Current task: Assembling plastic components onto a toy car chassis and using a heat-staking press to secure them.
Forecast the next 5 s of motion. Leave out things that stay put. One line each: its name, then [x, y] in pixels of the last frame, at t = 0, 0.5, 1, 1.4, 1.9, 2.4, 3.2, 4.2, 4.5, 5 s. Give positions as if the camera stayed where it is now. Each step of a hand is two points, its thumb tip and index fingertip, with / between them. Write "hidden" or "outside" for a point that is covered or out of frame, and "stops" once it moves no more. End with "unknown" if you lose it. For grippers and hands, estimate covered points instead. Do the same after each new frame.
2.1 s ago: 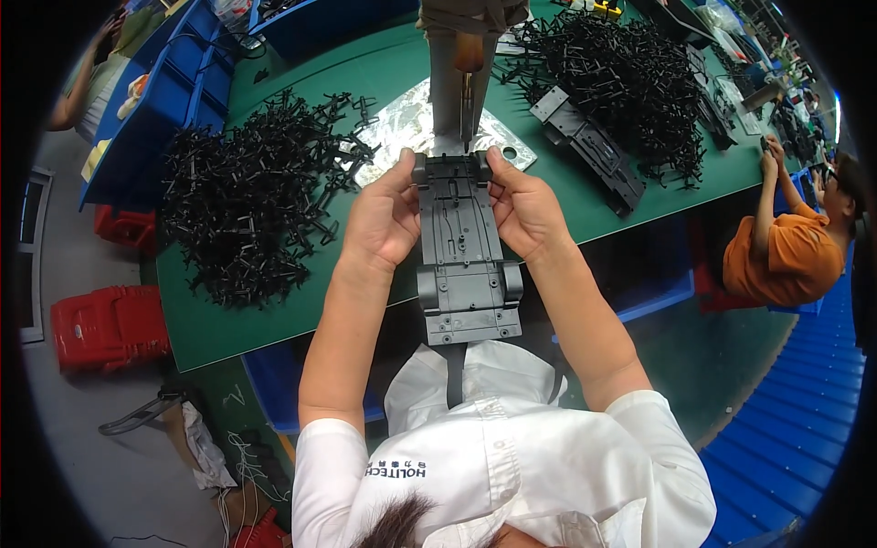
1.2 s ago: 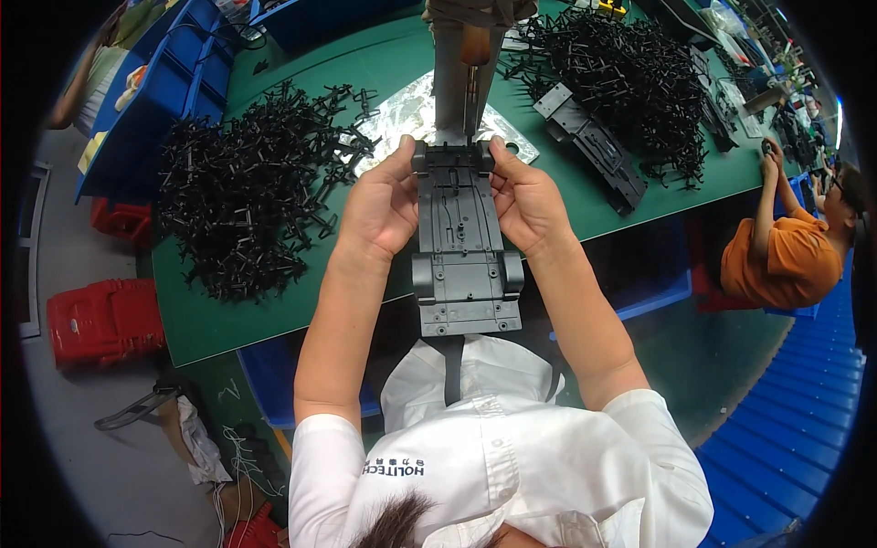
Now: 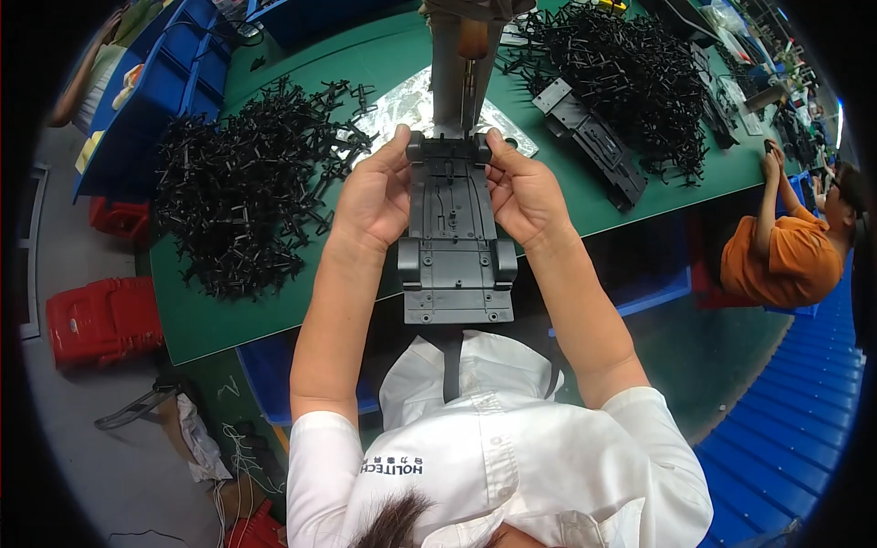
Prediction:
black plastic toy car chassis: [454, 215] [446, 203] [441, 189] [437, 176] [456, 250] [473, 277] [474, 292] [455, 243] [452, 231] [450, 226]
left hand: [401, 127]/[426, 138] [404, 119]/[427, 135] [403, 115]/[431, 138] [395, 113]/[430, 134] [408, 158]/[429, 166] [415, 215]/[429, 204] [414, 233]/[427, 224] [403, 152]/[423, 159] [404, 141]/[419, 150] [402, 138]/[417, 146]
right hand: [495, 132]/[477, 140] [497, 126]/[475, 139] [497, 124]/[477, 138] [495, 122]/[485, 136] [502, 162]/[480, 171] [505, 190]/[476, 197] [498, 197]/[469, 211] [493, 151]/[471, 157] [492, 143]/[474, 149] [493, 141]/[476, 147]

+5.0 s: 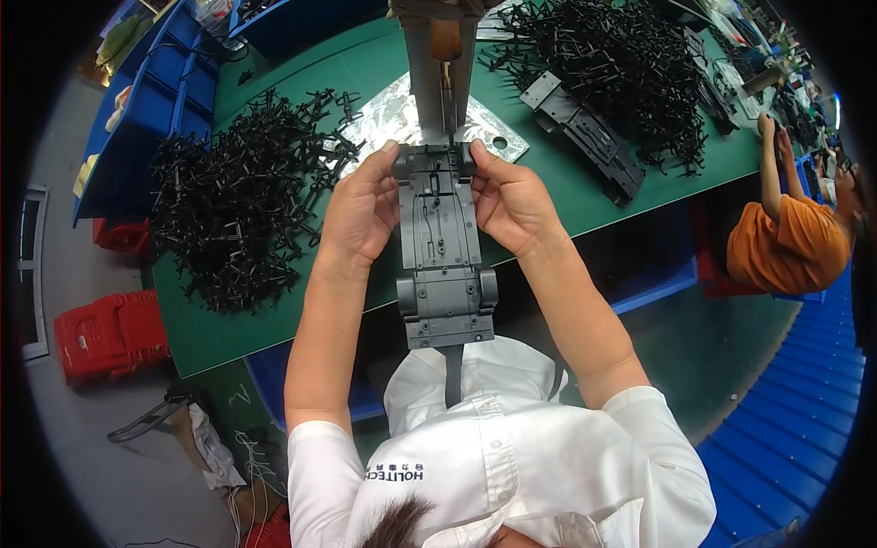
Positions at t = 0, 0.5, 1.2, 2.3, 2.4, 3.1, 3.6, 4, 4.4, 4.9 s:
black plastic toy car chassis: [440, 232] [439, 230] [438, 228] [470, 294] [471, 297] [504, 279] [529, 260] [512, 203] [506, 196] [488, 164]
left hand: [386, 145]/[402, 152] [387, 144]/[403, 149] [385, 141]/[402, 147] [404, 218]/[425, 220] [401, 223]/[422, 225] [395, 309]/[428, 280] [461, 275]/[475, 277] [463, 246]/[472, 237] [458, 220]/[474, 221] [435, 169]/[452, 181]
right hand: [479, 141]/[462, 148] [480, 137]/[461, 147] [478, 139]/[459, 145] [495, 189]/[473, 205] [494, 191]/[471, 207] [587, 242]/[555, 241] [621, 183]/[580, 194] [545, 256]/[525, 235] [545, 232]/[527, 217] [522, 191]/[510, 186]

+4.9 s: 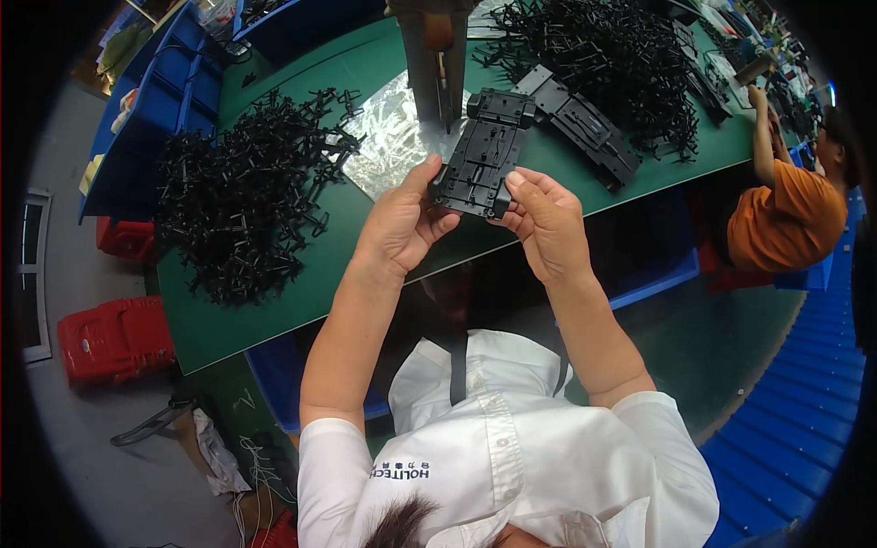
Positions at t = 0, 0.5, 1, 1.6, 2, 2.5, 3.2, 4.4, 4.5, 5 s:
black plastic toy car chassis: [484, 151] [477, 129] [479, 125] stops
left hand: [434, 158]/[450, 170] [425, 128]/[439, 144] [423, 121]/[439, 138] [422, 116]/[439, 135] [424, 116]/[440, 134] [425, 114]/[441, 133] stops
right hand: [518, 175]/[506, 172] [507, 144]/[496, 145] [506, 138]/[496, 139] [506, 134]/[498, 137] [507, 133]/[497, 136] [507, 131]/[496, 135] [507, 127]/[497, 134] [509, 123]/[497, 134] unknown

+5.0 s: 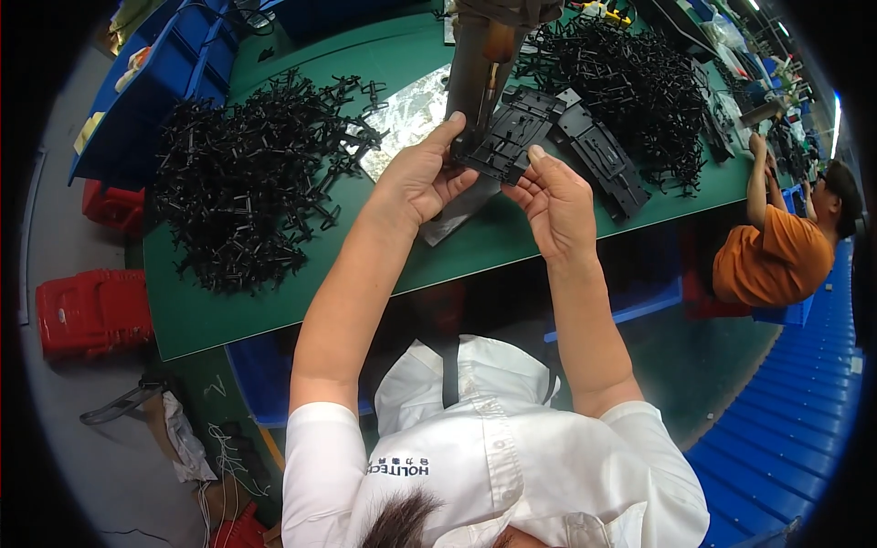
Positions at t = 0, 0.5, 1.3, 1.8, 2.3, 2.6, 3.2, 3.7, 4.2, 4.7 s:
black plastic toy car chassis: [510, 133] [506, 166] [432, 236] [431, 178] [431, 152] [436, 142] [437, 135] stops
left hand: [460, 116]/[469, 134] [457, 164]/[469, 183] [420, 296]/[440, 290] [436, 229]/[453, 226] unknown
right hand: [540, 147]/[527, 153] [535, 197]/[518, 190] [501, 258]/[480, 248] [515, 194]/[488, 188] [513, 160]/[497, 163] [510, 152]/[497, 156] [509, 142]/[494, 148] unknown

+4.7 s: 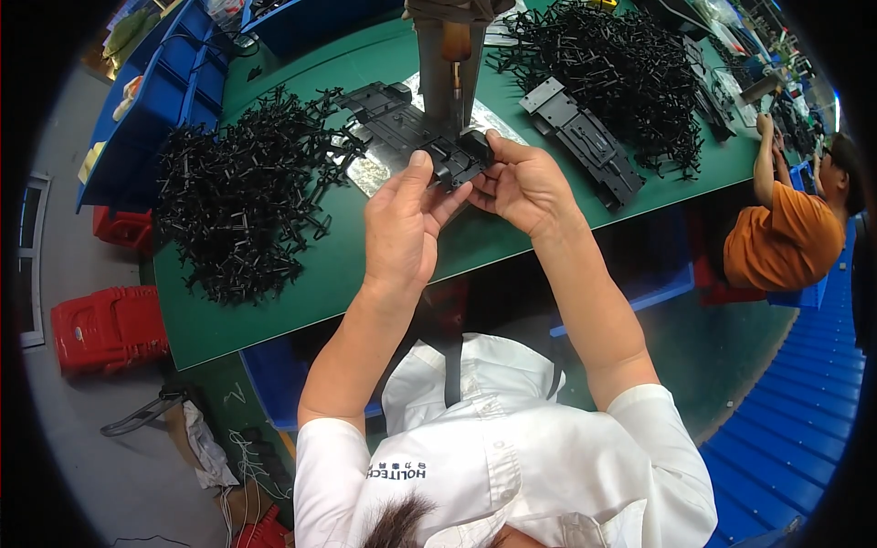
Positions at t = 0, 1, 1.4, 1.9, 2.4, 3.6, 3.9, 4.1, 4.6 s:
black plastic toy car chassis: [412, 133] [416, 134] [417, 130] [417, 129] [417, 129] [412, 223] [421, 232] [424, 240] [493, 285]
left hand: [418, 153]/[441, 159] [415, 141]/[438, 150] [417, 135]/[437, 144] [418, 133]/[439, 141] [420, 132]/[442, 143] [430, 286]/[436, 275] [435, 298]/[441, 287] [439, 306]/[446, 295] [476, 328]/[473, 306]
right hand: [490, 133]/[477, 142] [491, 131]/[476, 141] [491, 131]/[475, 140] [490, 130]/[474, 137] [490, 128]/[474, 135] [507, 234]/[489, 239] [513, 249]/[491, 245] [516, 261]/[492, 252] [530, 293]/[514, 280]

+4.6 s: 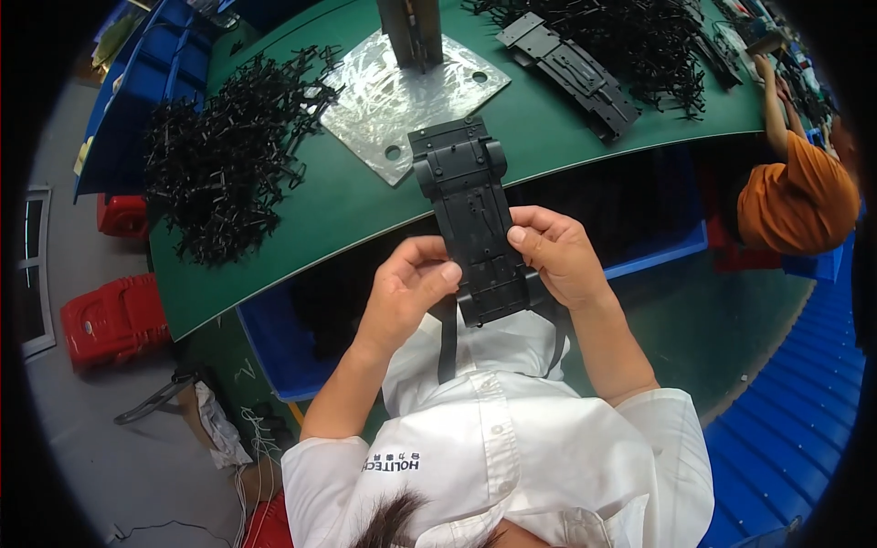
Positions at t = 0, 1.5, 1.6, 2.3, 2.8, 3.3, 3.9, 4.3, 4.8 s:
black plastic toy car chassis: [473, 222] [456, 217] [458, 221] [460, 221] [463, 215] [464, 230] [395, 253] [406, 251] [439, 258]
small black plastic strut pieces: hidden hidden [662, 111] [671, 113] [693, 117] [598, 160] [478, 196] [463, 180] [453, 178]
left hand: [453, 269]/[453, 247] [449, 224]/[455, 205] [453, 231]/[457, 209] [458, 229]/[459, 209] [473, 229]/[463, 197] [457, 240]/[458, 210] [367, 250]/[439, 204] [361, 246]/[463, 217] [386, 239]/[466, 225]
right hand: [515, 230]/[497, 217] [684, 103]/[678, 108] [681, 106]/[675, 110] [688, 100]/[679, 102] [701, 103]/[692, 101] [610, 133]/[579, 133] [480, 190]/[471, 160] [467, 189]/[455, 140] [457, 196]/[456, 162]

